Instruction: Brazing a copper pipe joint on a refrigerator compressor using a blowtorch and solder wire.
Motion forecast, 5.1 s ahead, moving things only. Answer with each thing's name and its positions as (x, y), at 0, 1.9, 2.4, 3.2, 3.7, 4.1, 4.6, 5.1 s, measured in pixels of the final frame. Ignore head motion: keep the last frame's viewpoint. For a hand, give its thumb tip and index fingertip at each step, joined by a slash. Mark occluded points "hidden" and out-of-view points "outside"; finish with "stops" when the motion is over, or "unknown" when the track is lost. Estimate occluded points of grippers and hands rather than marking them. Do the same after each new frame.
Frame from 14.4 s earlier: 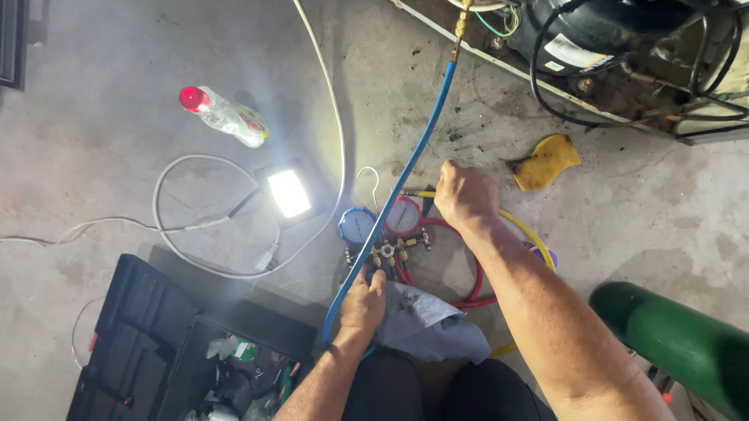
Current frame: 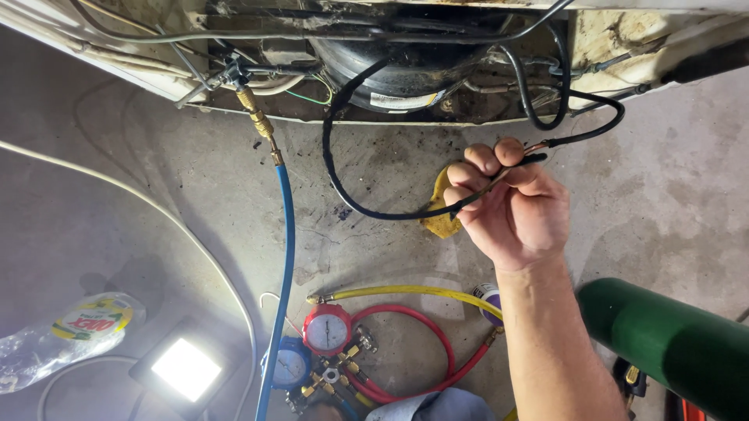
blue cloth rag: (431, 408) (431, 408) (431, 408) outside outside outside outside outside
blowtorch head with black handle and hose: (631, 380) (631, 380) (631, 380) (631, 380) (631, 380) (631, 380) (631, 380) outside
small black insulation scrap: (532, 158) (543, 215) stops
right hand: (508, 177)/(517, 161) (524, 263)/(542, 249) outside/(433, 419) outside outside outside outside outside

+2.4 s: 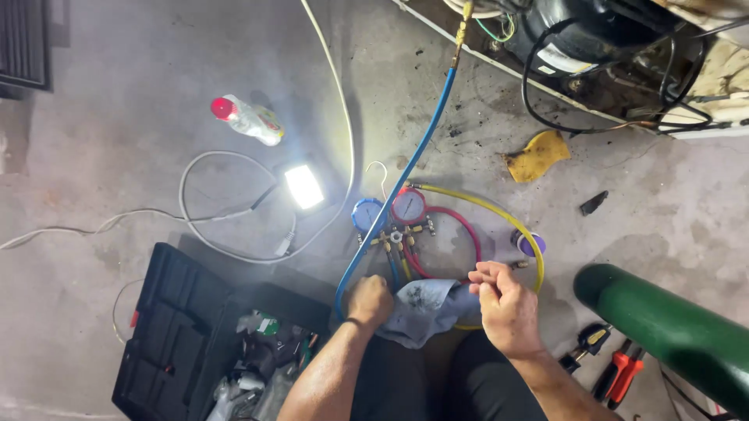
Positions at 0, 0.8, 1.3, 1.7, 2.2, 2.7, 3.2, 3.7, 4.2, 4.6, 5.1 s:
blue cloth rag: (426, 309) (564, 341) (593, 377) (537, 390) outside outside hidden hidden hidden hidden hidden
blowtorch head with black handle and hose: (589, 343) (589, 343) (589, 343) (589, 343) (589, 343) (595, 387) outside outside outside hidden outside
left hand: (385, 293)/(385, 299) (409, 386)/(409, 375) (363, 403)/(366, 392) (382, 406)/(382, 397) outside/(397, 412) outside outside outside outside unknown
right hand: (479, 284)/(477, 276) (577, 393)/(593, 377) (601, 401)/(621, 392) outside outside outside/(560, 415) outside outside outside outside outside

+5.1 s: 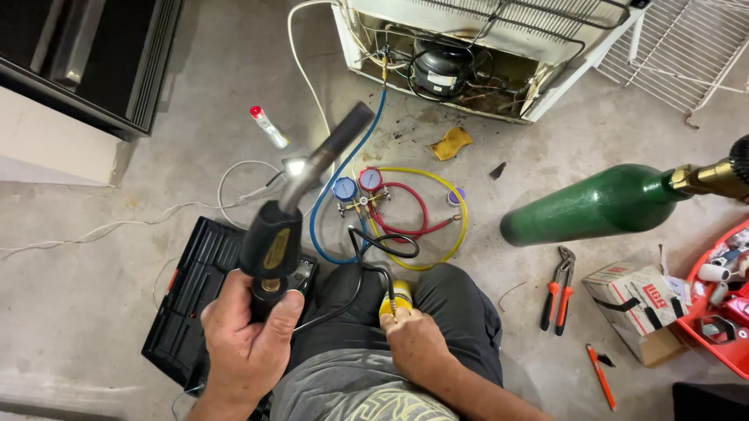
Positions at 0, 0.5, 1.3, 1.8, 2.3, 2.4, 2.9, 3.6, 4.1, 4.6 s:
blowtorch head with black handle and hose: (275, 240) (321, 282) (326, 294) (275, 260) (294, 279) (301, 280) (310, 282) (314, 285) (308, 294) (332, 282)
yellow gas cylinder: (396, 303) (396, 312) (386, 315) (389, 308) (388, 310) (389, 309) (387, 304) (387, 309) stops
left hand: (292, 296)/(276, 293) (309, 337)/(295, 293) (297, 322)/(322, 318) (264, 288)/(306, 291) (289, 291)/(319, 309) (293, 290)/(327, 298) (298, 294)/(325, 288) (300, 293)/(330, 298) (290, 301)/(319, 311) (312, 291)/(335, 302)
right hand: (395, 337)/(388, 324) (384, 341)/(389, 321) (383, 333)/(402, 319) (388, 322)/(391, 306) (380, 332)/(394, 307) (378, 333)/(397, 309) (390, 322)/(384, 309) (395, 323)/(387, 308) (472, 310)/(478, 301) (502, 340)/(505, 345)

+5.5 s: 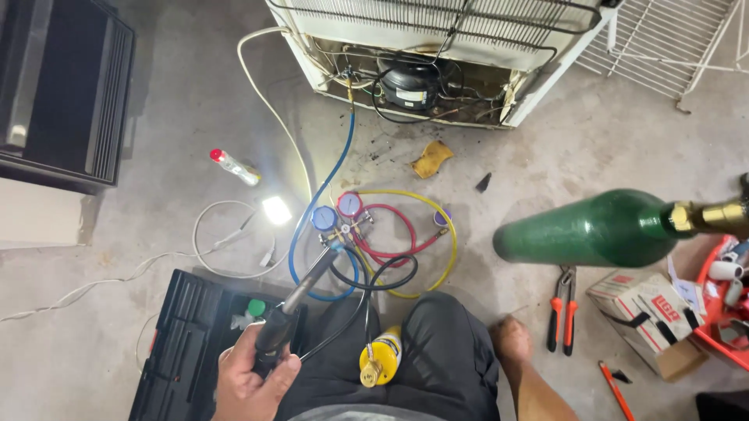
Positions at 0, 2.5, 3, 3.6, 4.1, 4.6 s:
blowtorch head with black handle and hose: (279, 327) (391, 131) stops
thin solder wire: hidden hidden hidden hidden (438, 272) (437, 249)
left hand: (296, 355)/(285, 348) (380, 138)/(378, 144) stops

